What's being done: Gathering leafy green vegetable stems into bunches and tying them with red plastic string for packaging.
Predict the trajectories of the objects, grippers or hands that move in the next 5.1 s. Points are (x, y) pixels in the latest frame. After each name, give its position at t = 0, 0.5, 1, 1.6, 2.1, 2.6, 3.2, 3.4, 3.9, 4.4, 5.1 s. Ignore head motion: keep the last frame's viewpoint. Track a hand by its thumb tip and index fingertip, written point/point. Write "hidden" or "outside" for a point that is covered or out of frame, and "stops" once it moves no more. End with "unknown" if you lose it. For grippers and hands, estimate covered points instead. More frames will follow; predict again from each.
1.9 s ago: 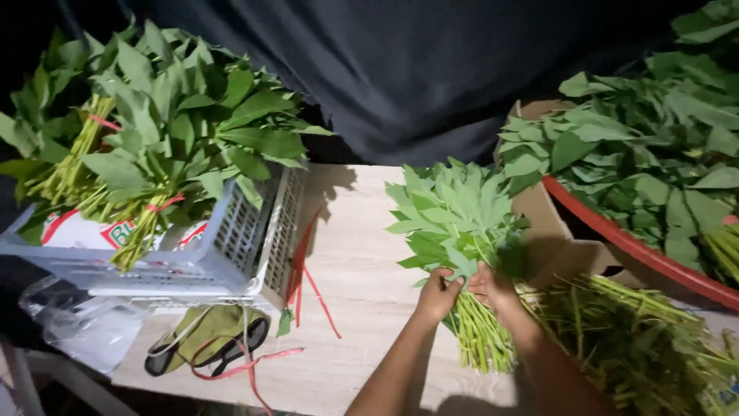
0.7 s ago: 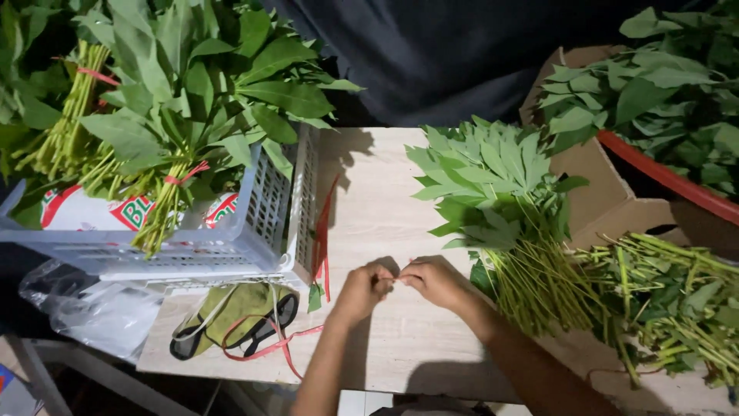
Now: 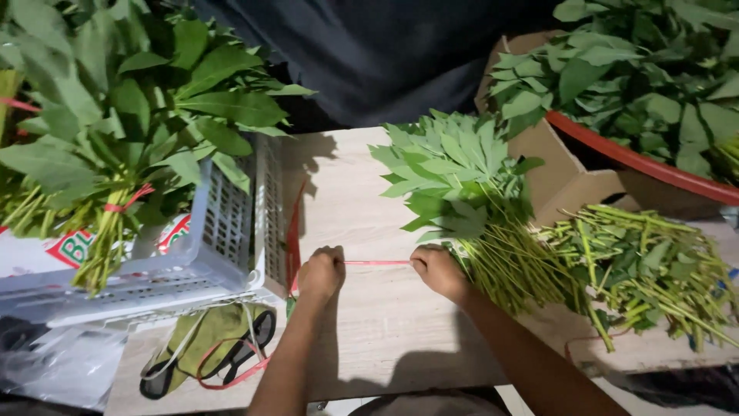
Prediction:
small bunch of leafy green stems: hidden hidden (497, 159) (503, 162) (466, 162) (468, 157) (473, 167) (470, 156) (485, 151) (487, 159) (456, 160)
left hand: (339, 265)/(342, 263) (399, 271)/(391, 258) (514, 299)/(515, 267) (502, 248)/(506, 246) (488, 237)/(486, 235) (487, 237)/(483, 233) (482, 241)/(487, 240) (463, 234)/(466, 227) (474, 214)/(474, 216) (506, 228)/(496, 231) (473, 214)/(468, 210)
right hand: (411, 260)/(409, 262) (533, 242)/(535, 236) (533, 224)/(527, 220) (505, 221)/(512, 212) (491, 220)/(494, 221) (473, 221)/(480, 224) (473, 216)/(467, 217) (484, 219)/(472, 218) (485, 224)/(472, 223) (489, 209)/(479, 214) (479, 225)/(483, 230)

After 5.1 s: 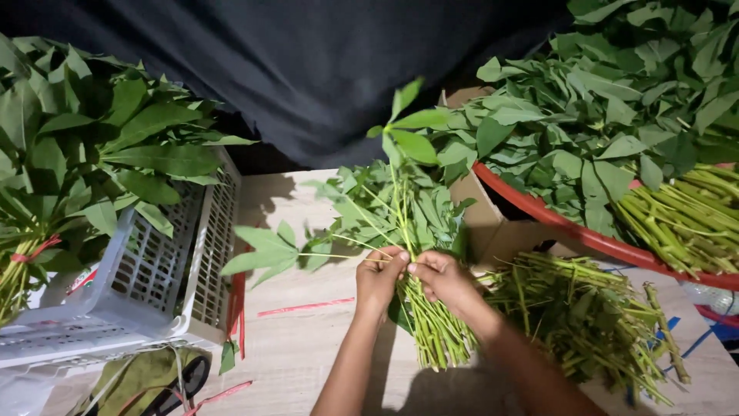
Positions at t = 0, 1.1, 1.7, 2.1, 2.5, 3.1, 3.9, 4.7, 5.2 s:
small bunch of leafy green stems: (390, 202) (406, 215) (395, 212) (387, 223) (397, 233) (379, 217) (370, 219) (378, 201) (383, 199)
left hand: (406, 255)/(403, 250) (420, 268)/(421, 266) (404, 259)/(405, 250) (415, 252)/(413, 245) (423, 271)/(422, 266) (391, 252)/(402, 255) (397, 261)/(408, 270) (397, 236)/(397, 234) (407, 237)/(406, 235)
right hand: (413, 266)/(416, 271) (420, 250)/(415, 256) (418, 256)/(414, 254) (417, 252)/(413, 250) (419, 249)/(415, 251) (413, 261)/(409, 256) (421, 251)/(424, 252) (408, 271)/(411, 268) (414, 260)/(412, 266)

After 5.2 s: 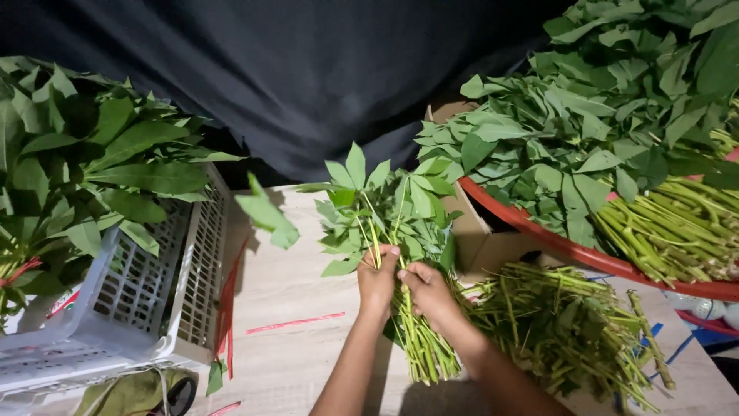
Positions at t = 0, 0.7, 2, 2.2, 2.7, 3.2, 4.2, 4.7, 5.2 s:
small bunch of leafy green stems: (372, 211) (349, 227) (361, 235) (358, 226) (357, 214) (355, 208) (382, 230) (375, 238) (350, 249)
thick green stalk: (404, 277) (408, 265) (389, 284) (397, 302) (520, 264) (540, 269) hidden hidden hidden
left hand: (397, 248)/(395, 247) (373, 265)/(387, 270) (381, 268)/(382, 276) (355, 262)/(351, 268) (358, 249)/(361, 267) (359, 246)/(361, 265) (393, 271)/(398, 288) (393, 287)/(392, 291) (356, 291)/(368, 296)
right hand: (404, 271)/(402, 278) (406, 264)/(405, 261) (398, 291)/(392, 293) (404, 308)/(401, 313) (528, 274)/(530, 271) (562, 271)/(560, 283) (380, 296)/(376, 270) (382, 271)/(378, 263) (362, 287)/(358, 288)

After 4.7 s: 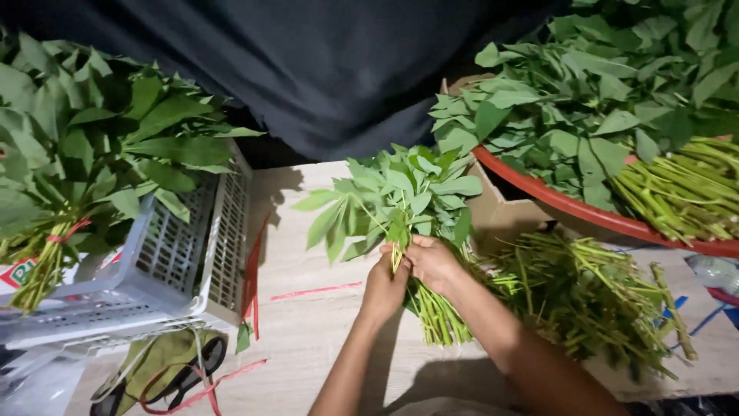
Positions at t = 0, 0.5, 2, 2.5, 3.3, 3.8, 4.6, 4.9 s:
small bunch of leafy green stems: (390, 214) (367, 225) (382, 216) (386, 212) (390, 212) (390, 215) (348, 245) (352, 244)
left hand: (408, 260)/(407, 265) (372, 265)/(384, 270) (374, 261)/(382, 282) (387, 275)/(388, 283) (369, 283)/(377, 285) (379, 291)/(385, 303) (370, 266)/(367, 267) (372, 263)/(366, 270)
right hand: (398, 245)/(393, 239) (378, 261)/(374, 262) (365, 252)/(365, 273) (363, 253)/(365, 258) (373, 255)/(368, 261) (374, 260)/(365, 271) (375, 297)/(378, 309) (370, 285)/(363, 298)

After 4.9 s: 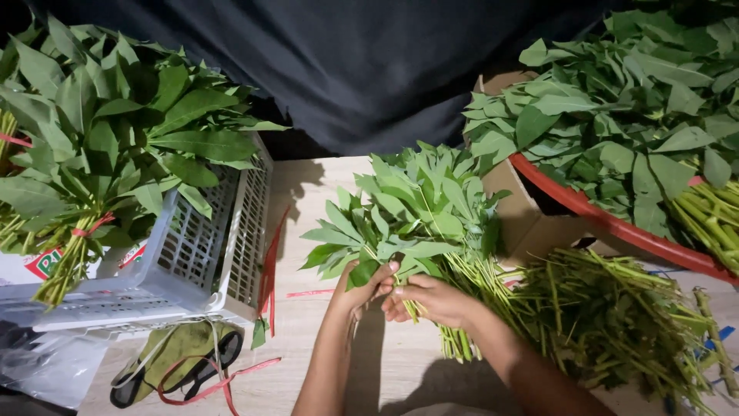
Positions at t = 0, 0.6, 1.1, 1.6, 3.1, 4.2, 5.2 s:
red plastic string: (323, 291) (323, 291) (337, 294) (346, 291) stops
small bunch of leafy green stems: (375, 245) (395, 233) (391, 227) (365, 249) (467, 189) (496, 203) (454, 229)
thick green stalk: hidden hidden hidden hidden hidden (420, 234) (449, 267)
left hand: (395, 266)/(388, 272) (362, 294)/(350, 286) (375, 281)/(376, 279) (390, 268)/(389, 273) (520, 321)/(480, 321) (423, 249)/(437, 250) (454, 285)/(447, 275)
right hand: (393, 290)/(385, 303) (411, 264)/(415, 283) (406, 259)/(406, 272) (391, 281)/(394, 286) (507, 215)/(508, 234) (523, 239)/(510, 247) (457, 276)/(461, 274)

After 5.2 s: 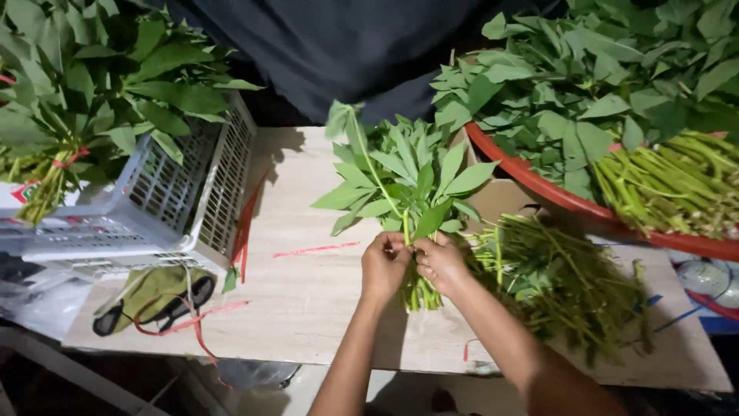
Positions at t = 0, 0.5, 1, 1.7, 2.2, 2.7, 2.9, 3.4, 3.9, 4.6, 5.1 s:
small bunch of leafy green stems: (413, 196) (406, 196) (410, 193) (413, 201) (408, 195) (406, 191) (404, 193) (407, 194) (410, 199) (399, 208) (410, 206)
thick green stalk: (406, 231) (396, 228) (400, 230) (403, 233) (398, 233) (401, 231) (401, 232) (403, 231) (438, 238) (538, 238) hidden
left hand: (409, 248)/(404, 239) (398, 233)/(394, 225) (404, 233)/(403, 231) (406, 236)/(407, 231) (394, 243)/(400, 236) (398, 236)/(396, 230) (401, 236)/(402, 234) (398, 235)/(401, 229) (409, 215)/(403, 199) (509, 228)/(502, 221) (393, 223)/(399, 219)
right hand: (413, 241)/(417, 238) (405, 238)/(405, 234) (407, 232)/(410, 233) (419, 237)/(414, 238) (407, 222)/(406, 225) (399, 215)/(402, 222) (402, 219)/(403, 227) (406, 229)/(400, 232) (403, 240)/(403, 245) (474, 247)/(471, 254) (419, 240)/(412, 246)

